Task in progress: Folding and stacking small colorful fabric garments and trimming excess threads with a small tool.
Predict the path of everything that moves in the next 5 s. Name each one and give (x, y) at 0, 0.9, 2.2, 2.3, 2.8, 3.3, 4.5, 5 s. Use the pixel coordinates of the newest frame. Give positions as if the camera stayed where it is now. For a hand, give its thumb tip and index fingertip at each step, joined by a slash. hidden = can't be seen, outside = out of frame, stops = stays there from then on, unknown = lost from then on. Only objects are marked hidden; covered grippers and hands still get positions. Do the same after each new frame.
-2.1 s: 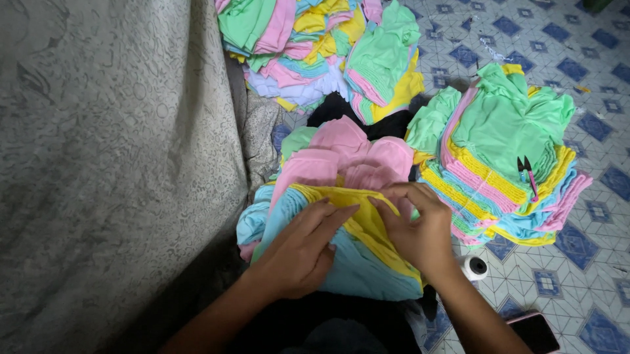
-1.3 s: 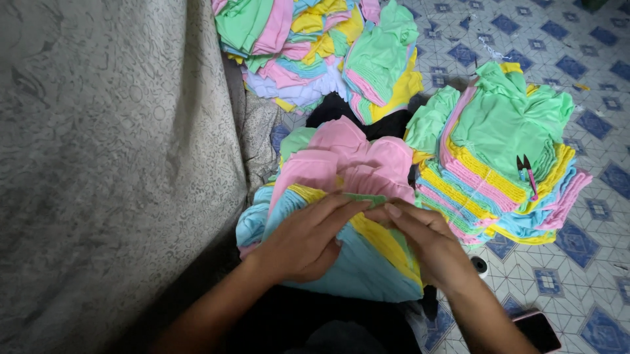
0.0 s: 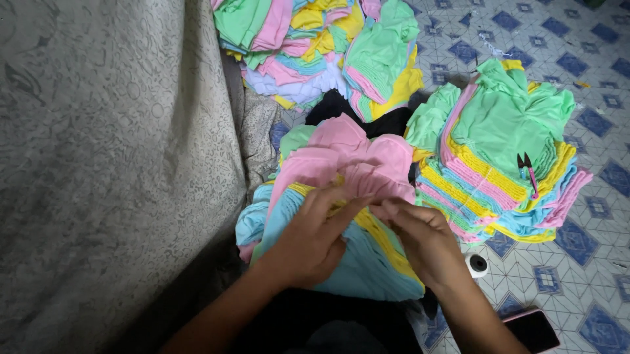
left hand: (343, 238)/(368, 199) (321, 258)/(358, 211) (341, 262)/(372, 210) (340, 263)/(372, 212) (336, 263)/(373, 216) (337, 257)/(372, 215) (325, 266)/(362, 214) (325, 261)/(359, 210)
right hand: (391, 213)/(382, 202) (375, 217)/(373, 206) (387, 229)/(385, 202) (385, 229)/(379, 196) (378, 233)/(386, 195) (375, 236)/(379, 195) (384, 214)/(382, 205) (365, 229)/(360, 215)

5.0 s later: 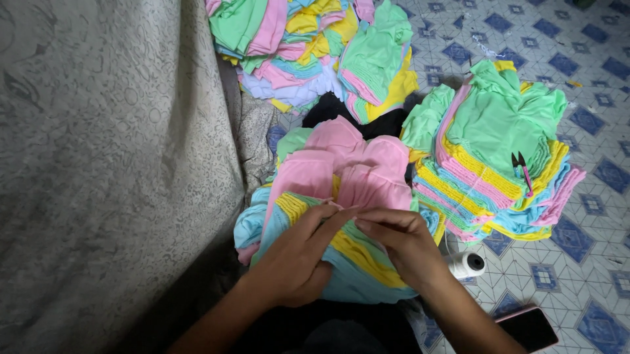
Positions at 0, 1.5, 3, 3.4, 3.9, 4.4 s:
left hand: (321, 262)/(354, 211) (311, 283)/(343, 231) (322, 266)/(352, 216) (312, 283)/(362, 228) (303, 292)/(348, 230) (314, 270)/(349, 213)
right hand: (361, 229)/(356, 215) (370, 225)/(367, 215) (379, 220)/(370, 184) (395, 193)/(372, 208) (366, 211)/(354, 200) (356, 229)/(355, 192)

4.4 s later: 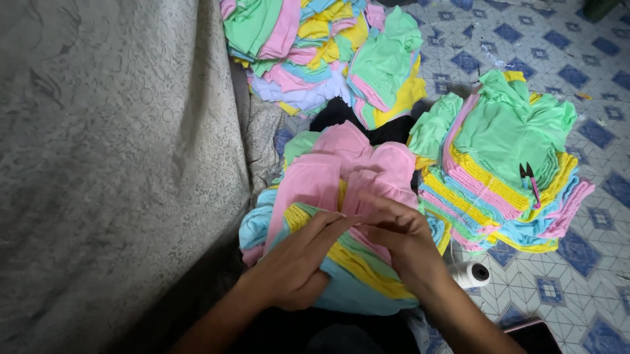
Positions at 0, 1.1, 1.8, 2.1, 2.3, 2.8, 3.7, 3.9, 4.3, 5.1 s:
stack of pink, green, yellow and blue garments: (345, 242) (355, 229) (347, 221) stops
sewing needle with white thread: hidden hidden (353, 254) (361, 303) (364, 300) (357, 284) (355, 263) (354, 264) (352, 267) (360, 259)
left hand: (319, 274)/(355, 219) (330, 251)/(374, 206) (356, 241)/(365, 188) (345, 241)/(361, 182) (346, 240)/(360, 184) (348, 240)/(360, 186) (350, 247)/(359, 193) (351, 250)/(360, 195) (347, 252)/(364, 199) (355, 257)/(365, 205)
right hand: (361, 234)/(361, 197) (502, 174)/(509, 183) (367, 281)/(363, 269) (357, 294)/(364, 293) (356, 285)/(365, 290) (355, 280)/(360, 281) (361, 277)/(358, 271) (363, 275)/(358, 273) (363, 280)/(354, 275) (369, 268)/(364, 267)

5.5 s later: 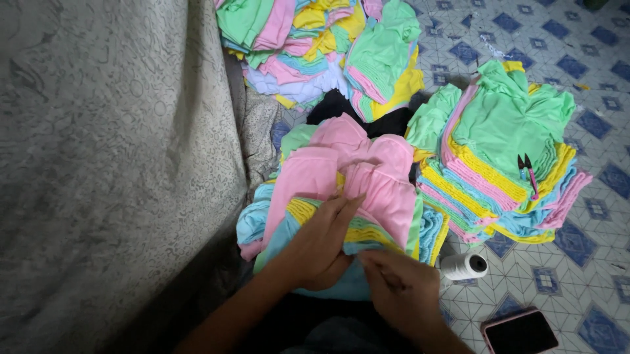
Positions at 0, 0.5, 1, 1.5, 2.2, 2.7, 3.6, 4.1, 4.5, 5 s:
sewing needle with white thread: (356, 247) (356, 232) (355, 217) (416, 208) (480, 198) (451, 203) (496, 182) (446, 193) (408, 201) (386, 221)
left hand: (348, 251)/(361, 201) (340, 251)/(360, 212) (342, 248)/(345, 207) (333, 251)/(353, 214) (334, 257)/(352, 218) (342, 253)/(362, 215) (332, 241)/(350, 215) (342, 241)/(358, 216) (345, 242)/(363, 215) (354, 249)/(368, 218)
right hand: (365, 262)/(362, 259) (358, 253)/(358, 217) (359, 247)/(358, 232) (363, 242)/(362, 225) (499, 220)/(495, 211) (458, 207)/(457, 202) (522, 204)/(511, 186) (425, 217)/(417, 184) (407, 219)/(417, 238) (370, 224)/(379, 241)

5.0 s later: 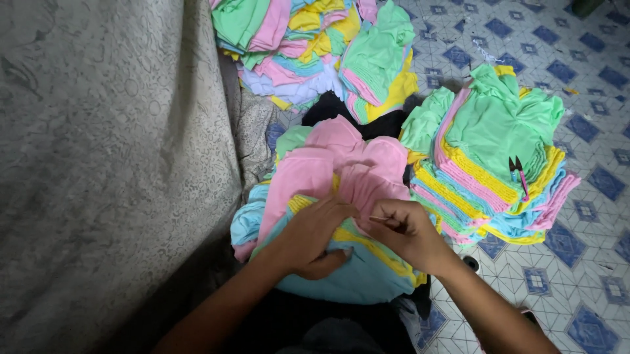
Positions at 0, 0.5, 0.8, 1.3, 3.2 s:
sewing needle with white thread: (380, 219) (386, 222) (381, 199) (370, 201) hidden
left hand: (349, 246)/(362, 216) (352, 239)/(359, 215) (364, 242)/(374, 212) (361, 230)/(366, 201) (355, 247)/(357, 227)
right hand: (364, 222)/(373, 238) (384, 227)/(384, 237) (384, 200)/(380, 205) (375, 204)/(364, 207) unknown

